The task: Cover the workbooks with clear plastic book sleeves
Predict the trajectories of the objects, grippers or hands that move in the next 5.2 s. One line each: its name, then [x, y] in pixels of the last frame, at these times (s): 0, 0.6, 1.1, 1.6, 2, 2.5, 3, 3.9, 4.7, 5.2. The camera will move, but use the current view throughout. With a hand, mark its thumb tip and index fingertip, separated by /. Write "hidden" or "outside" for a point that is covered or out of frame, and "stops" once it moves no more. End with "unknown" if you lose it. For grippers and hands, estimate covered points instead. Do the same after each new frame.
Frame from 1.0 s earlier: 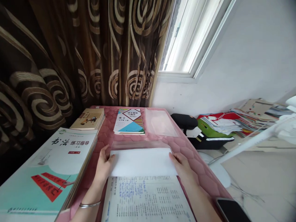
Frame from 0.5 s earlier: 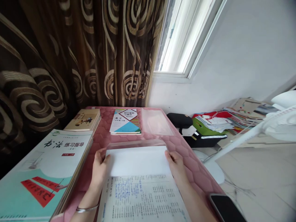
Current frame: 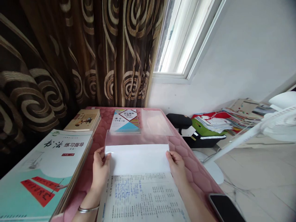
workbook with tan striped back cover: [140, 181] [140, 181] [140, 180] [139, 179] [139, 179] [140, 179] [140, 177] [139, 177] [139, 177] [140, 175]
left hand: [111, 154]/[104, 149] [110, 156]/[105, 152] [109, 156]/[106, 154] [110, 154]/[106, 154] [110, 155]/[107, 154] [110, 155]/[107, 154] [109, 154]/[106, 154] [110, 154]/[106, 154] [109, 154]/[106, 155] [110, 154]/[107, 156]

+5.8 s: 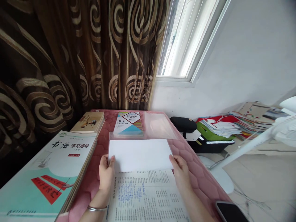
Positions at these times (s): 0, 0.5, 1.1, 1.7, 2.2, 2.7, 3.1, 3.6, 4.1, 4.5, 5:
clear plastic book sleeve: [139, 142] [139, 144] [139, 147] [138, 148] [138, 148] [138, 148] [138, 148] stops

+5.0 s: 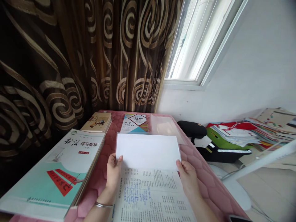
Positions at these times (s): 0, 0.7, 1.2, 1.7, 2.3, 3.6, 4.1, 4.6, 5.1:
workbook with tan striped back cover: [149, 175] [148, 174] [148, 174] [149, 173] [148, 172] hidden [149, 174] [143, 182] [145, 185]
clear plastic book sleeve: [148, 150] [145, 149] [145, 149] [145, 149] [146, 148] hidden hidden [141, 158] [140, 159]
left hand: [122, 156]/[120, 156] [121, 156]/[119, 156] [122, 155]/[119, 156] [123, 156]/[119, 156] [123, 156]/[119, 156] [133, 168]/[135, 162] outside/[154, 215] outside [147, 187]/[143, 168]

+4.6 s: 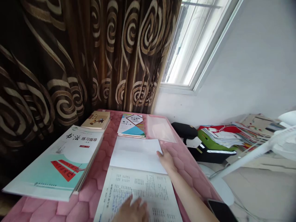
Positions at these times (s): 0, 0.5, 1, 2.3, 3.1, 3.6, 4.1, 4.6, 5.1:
workbook with tan striped back cover: [139, 175] [140, 176] [139, 173] [140, 173] [141, 174] [137, 172] [132, 173] [137, 173] [136, 173]
left hand: [145, 219]/[150, 206] [142, 177]/[139, 162] [140, 156]/[140, 149] [143, 148]/[142, 141] [129, 144]/[127, 137] [118, 157]/[118, 150] stops
right hand: [158, 152]/[159, 149] [150, 155]/[152, 145] [143, 164]/[145, 155] [149, 147]/[154, 142] [150, 147]/[154, 142] [136, 147]/[138, 144] [117, 136]/[123, 136] [115, 144]/[121, 145] [119, 147]/[119, 141]

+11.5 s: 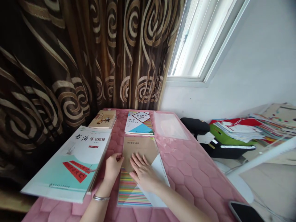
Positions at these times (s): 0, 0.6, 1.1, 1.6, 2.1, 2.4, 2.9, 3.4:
workbook with tan striped back cover: [142, 168] [141, 168] [143, 168] [150, 170] [151, 166] [149, 167] stops
clear plastic book sleeve: [142, 168] [141, 168] [143, 168] [150, 170] [151, 166] [149, 167] stops
left hand: [121, 158]/[122, 154] [123, 161]/[123, 155] [123, 160]/[124, 155] [130, 160]/[131, 156] [126, 160]/[131, 158] [129, 160]/[132, 157] [130, 161]/[133, 157] [132, 164]/[133, 156]
right hand: [130, 173]/[129, 159] [122, 145]/[121, 140] [148, 148]/[152, 142] [144, 149]/[151, 142] [128, 162]/[129, 152] [155, 183]/[158, 168] [143, 187]/[147, 168] [143, 180]/[140, 167]

